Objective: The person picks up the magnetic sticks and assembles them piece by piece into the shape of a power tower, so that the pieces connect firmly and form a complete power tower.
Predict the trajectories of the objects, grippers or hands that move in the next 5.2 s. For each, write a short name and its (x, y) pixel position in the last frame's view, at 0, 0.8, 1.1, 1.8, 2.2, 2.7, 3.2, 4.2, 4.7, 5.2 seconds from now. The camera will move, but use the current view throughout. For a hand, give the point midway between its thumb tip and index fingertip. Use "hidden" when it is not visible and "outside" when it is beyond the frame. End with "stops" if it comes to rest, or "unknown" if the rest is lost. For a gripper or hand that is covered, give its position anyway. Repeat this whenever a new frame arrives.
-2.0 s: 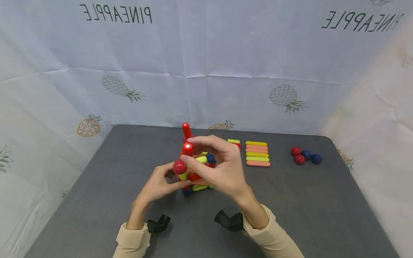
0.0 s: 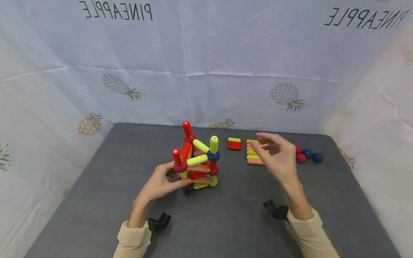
red magnetic ball: (301, 158) (299, 156) (263, 122) (185, 117) stops
red magnetic ball: (298, 150) (298, 150) (298, 150) (298, 150) (298, 150) (298, 147) (297, 146) (233, 120) (214, 133) (215, 131)
right hand: (255, 141) (296, 155) (260, 121) (179, 118) (189, 115) (270, 119) (295, 144) (232, 122) (214, 135) (289, 123)

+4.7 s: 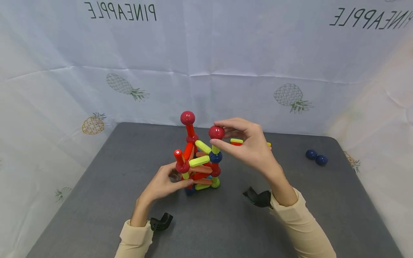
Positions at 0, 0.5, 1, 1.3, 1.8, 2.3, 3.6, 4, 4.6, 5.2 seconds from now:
blue magnetic ball: (311, 154) (311, 154) (311, 154) (305, 154) (261, 107) (176, 140) (175, 145) (178, 148) stops
long pink stick: (262, 163) (262, 163) (262, 163) (262, 163) (262, 163) (262, 163) (262, 163) (257, 164) (256, 165) (239, 151)
left hand: (191, 179) (191, 178) (191, 179) (191, 179) (190, 179) (191, 178) (193, 177) (194, 180) (182, 182) (168, 157)
right hand: (216, 135) (293, 124) (310, 150) (306, 153) (261, 111) (170, 144) (257, 164) (259, 169) (254, 166) (239, 146)

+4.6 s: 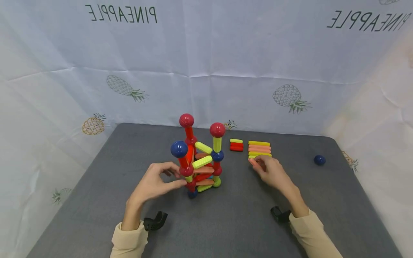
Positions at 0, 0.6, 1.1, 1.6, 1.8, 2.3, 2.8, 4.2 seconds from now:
short red stick: (183, 161) (183, 161) (183, 161) (183, 161) (183, 161) (183, 161) (183, 161) (188, 136)
red magnetic ball: (187, 120) (187, 120) (187, 120) (187, 120) (187, 120) (187, 120) (187, 120) (214, 140)
red magnetic ball: (217, 130) (217, 130) (217, 130) (217, 130) (217, 130) (217, 130) (215, 130) (183, 155)
blue magnetic ball: (179, 149) (179, 149) (179, 149) (178, 149) (178, 149) (178, 149) (178, 149) (186, 124)
long pink stick: (256, 164) (237, 147) (201, 155) (199, 152) (201, 151) (200, 150) (199, 150) (188, 147)
left hand: (183, 182) (169, 156) (175, 152) (186, 167) (187, 167) (187, 169) (185, 172) (184, 169)
right hand: (254, 165) (239, 145) (202, 154) (201, 150) (200, 149) (200, 150) (214, 140) (247, 151)

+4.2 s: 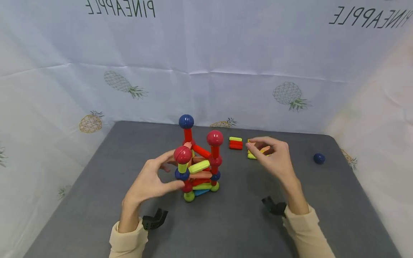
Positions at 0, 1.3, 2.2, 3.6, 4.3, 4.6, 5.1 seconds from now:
magnetic stick tower: (199, 164) (198, 160) (196, 159) (196, 157) (196, 154) stops
short red stick: (188, 135) (195, 129) (195, 127) (201, 128) (212, 141) stops
red magnetic ball: (215, 138) (215, 138) hidden (216, 137) (179, 140) stops
red magnetic ball: (183, 154) (180, 146) (174, 142) (173, 136) (183, 111) stops
blue magnetic ball: (186, 122) (195, 116) (195, 116) (201, 115) (210, 127) stops
long pink stick: (188, 145) (189, 142) hidden (188, 137) (192, 128) stops
long lime green stick: (253, 156) (231, 120) (195, 150) (194, 149) (182, 128) stops
long yellow stick: (261, 154) (261, 154) (261, 154) (261, 154) (261, 154) (255, 153) (253, 156)
left hand: (183, 168) (179, 145) (176, 140) (177, 160) (171, 145) (180, 155) (181, 157)
right hand: (248, 150) (230, 126) (188, 150) (212, 167) (227, 161) (255, 156) (255, 158)

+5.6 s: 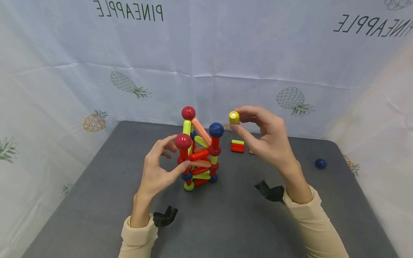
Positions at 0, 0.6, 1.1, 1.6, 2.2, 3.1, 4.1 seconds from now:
short red stick: (216, 143) hidden hidden (217, 141) (212, 154) stops
red magnetic ball: (183, 142) (179, 138) (181, 140) (180, 140) (172, 136) (172, 139) (172, 139)
red magnetic ball: (188, 113) (188, 113) (188, 113) (188, 113) (198, 114) stops
blue magnetic ball: (216, 130) (216, 130) (216, 130) (218, 128) (213, 141) stops
long yellow stick: (234, 118) (197, 143) (199, 144) (200, 145) (193, 148) stops
short red stick: (237, 150) hidden hidden hidden hidden (235, 150) (229, 135)
left hand: (183, 150) (175, 143) (177, 145) (188, 161) (182, 158) stops
right hand: (234, 123) (191, 147) (190, 145) (214, 147) (221, 152) (236, 149) (226, 137)

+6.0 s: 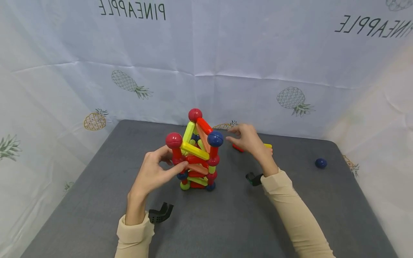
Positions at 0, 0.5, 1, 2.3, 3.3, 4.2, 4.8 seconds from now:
short red stick: (214, 152) (214, 152) (214, 152) hidden (222, 150) (216, 135) hidden
red magnetic ball: (174, 140) (174, 140) (174, 140) (174, 140) (190, 156) (213, 159) hidden
red magnetic ball: (195, 115) (195, 115) (195, 115) (195, 115) (190, 123) (180, 136) (183, 137)
blue magnetic ball: (216, 139) (216, 139) (216, 139) (216, 139) (224, 136) (216, 125) (206, 114)
long lime green stick: (188, 133) (188, 133) (188, 133) (188, 133) (191, 139) (195, 156) (203, 149)
long yellow stick: (196, 151) (196, 151) (196, 151) (196, 151) (209, 157) hidden hidden
short red stick: (205, 125) (205, 125) (205, 125) hidden (207, 129) (199, 131) (195, 125)
short red stick: (238, 148) (237, 147) (236, 151) (198, 137) (208, 145) (215, 141) hidden
short lime green stick: (236, 140) (236, 140) (236, 140) hidden (235, 142) (236, 128) (218, 129)
left hand: (182, 161) (183, 162) (184, 163) (185, 160) (190, 173) (198, 156) (203, 150)
right hand: (228, 135) (236, 150) (236, 150) (194, 143) (231, 144) (235, 129) (215, 130)

